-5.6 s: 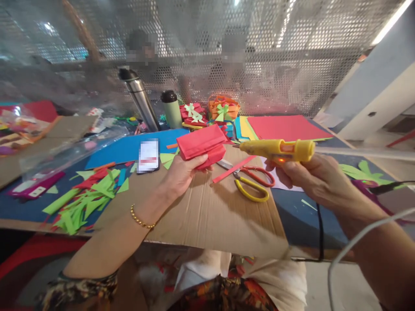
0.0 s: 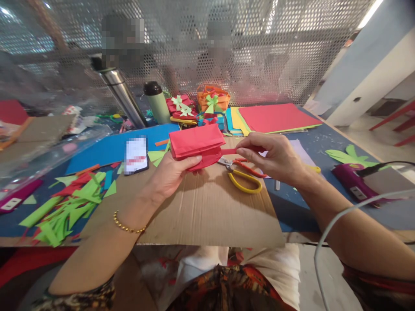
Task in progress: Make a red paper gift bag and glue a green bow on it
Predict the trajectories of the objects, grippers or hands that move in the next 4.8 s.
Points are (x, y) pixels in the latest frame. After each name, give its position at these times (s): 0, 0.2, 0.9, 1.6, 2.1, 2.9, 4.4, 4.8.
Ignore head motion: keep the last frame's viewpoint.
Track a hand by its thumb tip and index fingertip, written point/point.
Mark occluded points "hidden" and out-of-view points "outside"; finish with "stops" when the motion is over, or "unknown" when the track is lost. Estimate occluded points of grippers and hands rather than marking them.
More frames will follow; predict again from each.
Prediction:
red paper gift bag: (197, 145) (199, 146) (203, 149) (203, 150) (204, 150) (204, 150) (208, 154) (215, 162)
long red paper strip: (235, 151) (235, 152) (238, 158) (238, 159) (238, 160) (238, 160) (250, 161) (253, 162)
left hand: (209, 156)/(203, 147) (209, 157)/(204, 147) (212, 162)/(208, 148) (213, 164)/(208, 150) (213, 163)/(209, 149) (214, 163)/(210, 150) (217, 168)/(214, 152) (220, 176)/(214, 163)
right hand: (235, 150)/(236, 156) (235, 149)/(237, 156) (231, 154)/(237, 161) (231, 155)/(236, 163) (232, 155)/(237, 163) (233, 155)/(237, 162) (229, 165)/(236, 166) (232, 175)/(234, 179)

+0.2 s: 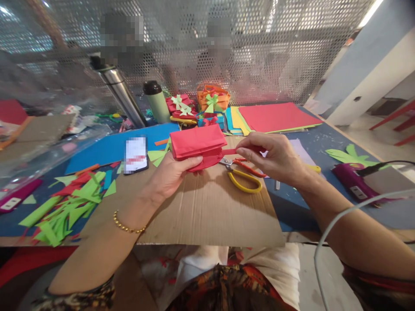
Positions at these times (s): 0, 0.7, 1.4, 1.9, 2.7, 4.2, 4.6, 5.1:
red paper gift bag: (198, 146) (202, 149) (203, 149) (203, 149) (203, 150) (208, 153) (215, 161) (215, 162)
long red paper strip: (235, 151) (237, 158) (238, 158) (238, 159) (237, 159) (250, 161) (253, 162) (253, 163)
left hand: (209, 157)/(204, 146) (211, 161)/(208, 148) (213, 164)/(208, 149) (213, 162)/(209, 149) (214, 163)/(210, 149) (216, 167)/(213, 152) (219, 175)/(214, 163) (221, 176)/(216, 163)
right hand: (234, 149)/(237, 156) (230, 153)/(237, 161) (231, 155)/(236, 162) (232, 155)/(237, 163) (233, 155)/(237, 162) (229, 165)/(235, 166) (232, 174)/(234, 179) (226, 175)/(236, 180)

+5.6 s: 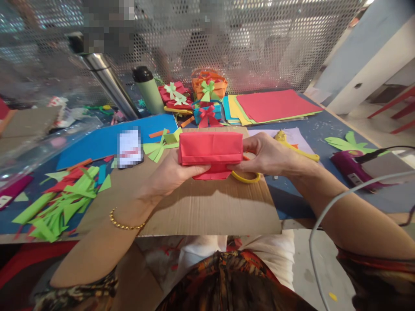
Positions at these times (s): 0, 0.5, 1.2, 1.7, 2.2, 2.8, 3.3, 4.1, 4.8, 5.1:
red paper gift bag: (211, 153) (187, 131) (197, 137) (200, 140) (201, 141) (199, 140) (190, 134) (218, 148) (204, 154) (206, 159)
long red paper strip: (242, 141) (233, 131) (247, 121) (252, 129) (254, 127) (251, 124) (247, 110) (281, 77) (239, 91) (244, 113)
left hand: (217, 168)/(213, 149) (199, 146)/(197, 134) (213, 147)/(206, 141) (216, 150)/(208, 141) (216, 152)/(208, 142) (214, 150)/(207, 141) (206, 145)/(201, 139) (219, 182)/(221, 168) (207, 151)/(207, 145) (210, 155)/(209, 148)
right hand: (222, 165)/(233, 172) (234, 139)/(229, 123) (218, 137)/(227, 152) (220, 148)/(223, 149) (220, 151)/(222, 149) (222, 142)/(228, 150) (224, 134)/(223, 148) (229, 138)/(236, 148) (246, 116)/(244, 117) (253, 117)/(245, 94)

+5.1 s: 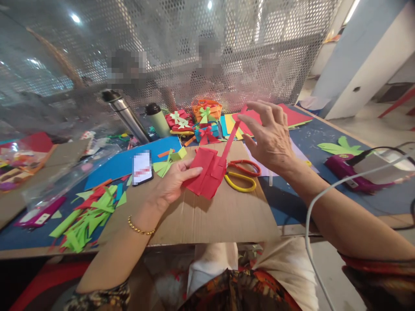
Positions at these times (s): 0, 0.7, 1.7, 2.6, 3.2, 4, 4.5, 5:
red paper gift bag: (205, 172) (202, 167) (200, 156) (215, 184) (208, 185) (205, 181) (203, 180) (202, 177)
yellow hot glue gun: (307, 163) (307, 163) (307, 163) (307, 163) (307, 163) (278, 155) (255, 157) (214, 160)
long red paper strip: (233, 131) (228, 132) (206, 151) (220, 170) (216, 162) (213, 159) (212, 157) (207, 154)
left hand: (206, 168)/(207, 162) (201, 163)/(203, 158) (200, 151)/(202, 147) (222, 177)/(220, 172) (212, 175)/(211, 175) unknown
right hand: (244, 133)/(233, 116) (235, 139)/(244, 150) (205, 179)/(209, 178) (229, 178)/(239, 181) (256, 128)/(257, 135) (281, 157)/(286, 154) unknown

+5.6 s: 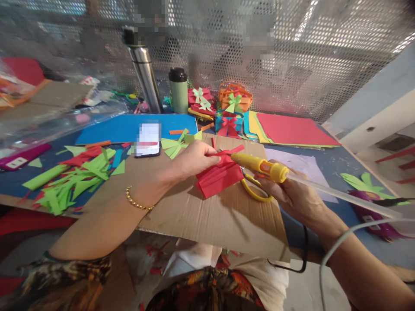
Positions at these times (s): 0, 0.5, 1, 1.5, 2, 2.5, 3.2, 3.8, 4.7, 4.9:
red paper gift bag: (219, 175) (219, 177) (219, 176) (218, 176) (218, 176) (218, 176) (217, 174) (226, 178) (228, 185) (226, 187)
yellow hot glue gun: (261, 166) (259, 167) (258, 169) (259, 167) (258, 168) (262, 166) (298, 159) (302, 166) (313, 182) (313, 182)
long red paper strip: (231, 151) (231, 152) (232, 152) (231, 152) (231, 152) (231, 152) (232, 152) (246, 152) (234, 162) (234, 164)
left hand: (223, 161)/(213, 171) (221, 163)/(212, 171) (221, 161)/(212, 172) (221, 163)/(211, 172) (220, 163)/(212, 172) (219, 164)/(214, 172) (219, 162)/(219, 169) (229, 163)/(233, 170) (230, 169)/(233, 180) (228, 172)/(232, 183)
right hand: (256, 177)/(259, 186) (254, 177)/(259, 184) (255, 179)/(257, 184) (257, 178)/(259, 184) (256, 180)/(256, 183) (259, 177)/(259, 184) (297, 171)/(298, 171) (260, 155)/(256, 163) (243, 164)/(232, 160) (242, 161)/(235, 163)

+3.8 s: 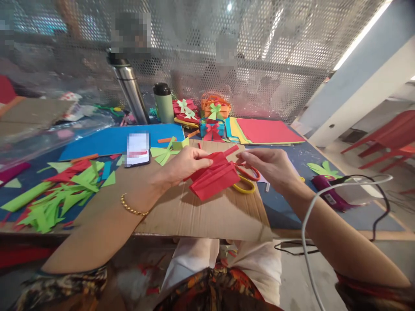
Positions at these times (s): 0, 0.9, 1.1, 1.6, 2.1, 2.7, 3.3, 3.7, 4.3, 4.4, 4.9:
red paper gift bag: (214, 176) (215, 183) (215, 184) (214, 187) (215, 192) (214, 192) (212, 191) stops
yellow hot glue gun: (274, 160) (280, 170) stops
long red paper strip: (228, 152) (219, 162) (219, 164) (219, 167) (221, 171) stops
left hand: (215, 163)/(219, 169) (217, 169)/(220, 178) (215, 172)/(219, 180) (217, 172)/(217, 182) (215, 179)/(214, 187) (215, 180)/(215, 187) (213, 179)/(210, 186) (215, 181)/(212, 186) (213, 182)/(214, 186) (213, 182)/(215, 187) (213, 180)/(209, 186)
right hand: (239, 153)/(238, 161) (226, 162)/(217, 160) (225, 160)/(220, 163) (221, 163)/(222, 161) (222, 180)/(229, 172) (227, 174)/(228, 172) (224, 177)/(229, 169) (229, 173)/(232, 170) (228, 180)/(234, 177) (228, 180)/(228, 176) (229, 176)/(230, 178)

